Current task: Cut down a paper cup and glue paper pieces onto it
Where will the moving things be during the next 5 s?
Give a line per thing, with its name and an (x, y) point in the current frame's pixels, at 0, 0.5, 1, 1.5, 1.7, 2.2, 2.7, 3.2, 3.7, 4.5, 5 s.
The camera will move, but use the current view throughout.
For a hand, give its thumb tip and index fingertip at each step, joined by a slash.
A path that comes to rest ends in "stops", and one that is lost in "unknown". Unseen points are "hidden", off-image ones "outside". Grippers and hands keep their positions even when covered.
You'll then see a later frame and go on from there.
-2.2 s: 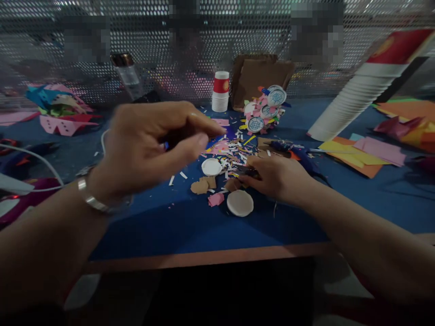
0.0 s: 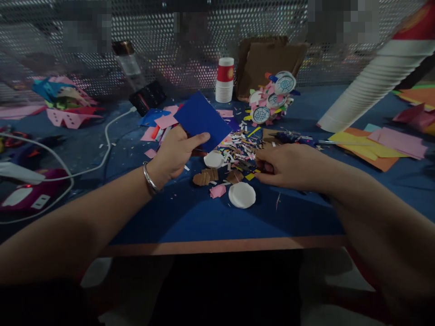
blue paper sheet: (203, 121) (203, 131) (209, 128) (203, 124) (204, 124) (211, 129) (220, 130) (227, 127) (208, 122) (214, 123) (215, 123)
small dark scissors: (262, 166) (262, 150) (259, 141) (262, 130) (259, 140) (249, 144) (251, 134) (258, 132) (250, 140) stops
left hand: (218, 134)/(206, 134) (215, 136)/(207, 142) (217, 131)/(208, 140) (207, 128)/(205, 131) (208, 129)/(206, 132) (218, 136)/(216, 135) (225, 156)/(229, 117) (229, 143)/(222, 113) (220, 131)/(210, 133) (228, 134)/(220, 142) (232, 134)/(222, 142)
right hand: (258, 172)/(264, 171) (260, 149)/(270, 153) (253, 144)/(259, 144) (258, 117)/(268, 142) (250, 129)/(262, 149) (244, 138)/(251, 149) (246, 129)/(258, 144) (235, 147)/(254, 147) (250, 125)/(253, 148) (248, 130)/(249, 147) (248, 130)/(248, 148)

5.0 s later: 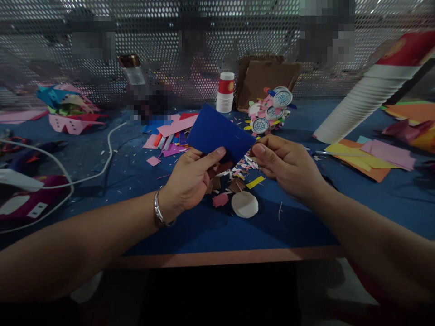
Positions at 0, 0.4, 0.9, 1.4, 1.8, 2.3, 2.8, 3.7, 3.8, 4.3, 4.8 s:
blue paper sheet: (220, 135) (221, 136) (221, 136) (222, 139) (224, 141) (224, 143) (232, 144) (234, 156) (233, 156) (243, 167) (247, 176)
left hand: (237, 146)/(226, 153) (239, 148)/(227, 153) (241, 149)/(226, 158) (245, 150)/(227, 162) (244, 152)/(222, 171) (245, 156)/(231, 168) (227, 138)/(217, 137) (235, 148)/(222, 147) (234, 149)/(222, 148) (245, 155)/(233, 156) (255, 167)/(235, 168)
right hand: (252, 143)/(250, 158) (252, 143)/(251, 160) (251, 144)/(254, 162) (250, 144)/(261, 164) (249, 144)/(261, 164) (248, 145)/(261, 165) (250, 145)/(260, 164) (245, 149)/(261, 168) (244, 149)/(260, 168) (241, 154)/(254, 169) (239, 157)/(260, 172)

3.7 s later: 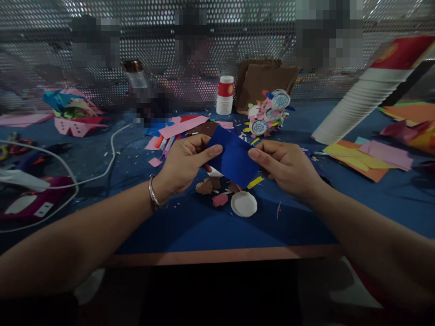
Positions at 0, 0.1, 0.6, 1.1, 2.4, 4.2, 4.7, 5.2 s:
blue paper sheet: (232, 157) (232, 157) (241, 167) (245, 176) (261, 214) (185, 181) (185, 181) hidden
narrow blue paper strip: hidden hidden hidden hidden (239, 157) (247, 143) (245, 148) (232, 137)
left hand: (234, 149)/(222, 148) (233, 150)/(222, 149) (244, 155)/(232, 156) (253, 167)/(234, 169) (278, 199)/(250, 195) (244, 148)/(231, 152) (242, 150)/(231, 151) (239, 132)/(231, 134)
right hand: (243, 150)/(260, 168) (243, 150)/(259, 168) (240, 154)/(253, 170) (238, 158)/(258, 172) (231, 158)/(252, 173) unknown

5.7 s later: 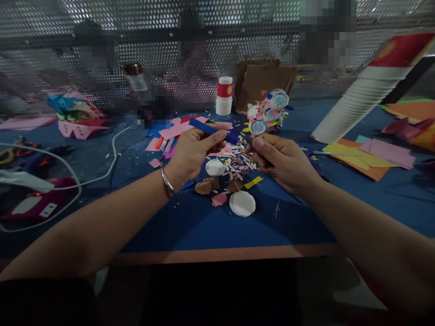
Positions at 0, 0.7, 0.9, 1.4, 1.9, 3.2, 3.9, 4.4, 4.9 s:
narrow blue paper strip: (212, 130) (214, 131) (215, 132) (219, 137) (220, 138) (222, 142) (225, 137) (239, 153) (249, 162)
left hand: (231, 132)/(226, 130) (233, 140)/(223, 132) (233, 138)/(223, 133) (232, 140)/(224, 136) (234, 135)/(224, 137) (242, 144)/(221, 138) (239, 141)/(219, 132) (247, 160)/(238, 143) (264, 169)/(246, 153)
right hand: (249, 138)/(250, 154) (244, 145)/(250, 158) (245, 144)/(251, 157) (245, 144)/(251, 158) (247, 144)/(254, 159) (247, 142)/(259, 158) (254, 135)/(260, 153) (254, 135)/(258, 153) (255, 134)/(263, 154)

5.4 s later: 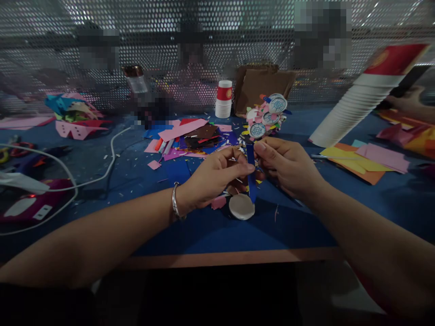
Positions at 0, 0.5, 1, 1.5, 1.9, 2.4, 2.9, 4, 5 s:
small dark scissors: (256, 148) (254, 147) (253, 146) (253, 147) (253, 150) (254, 148) (254, 150) (255, 148) (249, 158)
narrow blue paper strip: (251, 172) (246, 174) (244, 170) (245, 168) (247, 168) (242, 151) (239, 146) (234, 154) (234, 158)
left hand: (265, 172)/(243, 165) (262, 170)/(244, 165) (251, 165)/(251, 161) (247, 165)/(251, 166) (258, 169)/(243, 159) (250, 157)/(238, 151) (243, 153)/(233, 146) (244, 158)/(225, 142) (239, 165)/(247, 140)
right hand: (251, 143)/(261, 161) (252, 140)/(261, 160) (251, 141)/(263, 160) (251, 143)/(260, 161) (248, 144)/(260, 163) (252, 142)/(261, 162) (252, 144)/(265, 164) (256, 137)/(260, 156) (239, 156)/(259, 171)

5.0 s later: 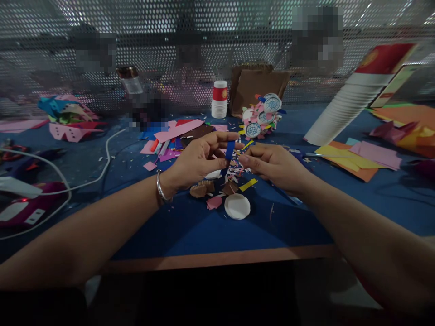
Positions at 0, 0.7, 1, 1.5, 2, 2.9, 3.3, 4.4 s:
small dark scissors: (243, 158) (242, 159) (248, 162) (246, 173) (271, 162) (275, 155) stops
narrow blue paper strip: (228, 158) (229, 153) (224, 165) (216, 184) (206, 177) (208, 171) (209, 172) (217, 173)
pale glue stick: hidden hidden hidden hidden (320, 203) (320, 203) (298, 195) (218, 166)
left hand: (233, 165)/(241, 140) (231, 166)/(237, 141) (226, 159)/(224, 136) (222, 188)/(218, 166) (213, 169)/(212, 171) (213, 172)/(204, 164) (212, 176)/(205, 171) (226, 179)/(224, 183)
right hand: (233, 156)/(254, 171) (235, 155)/(255, 170) (239, 167)/(255, 171) (243, 176)/(249, 173) (268, 165)/(267, 166) (287, 174)/(280, 170) (300, 183)/(292, 182) (229, 169)/(219, 168)

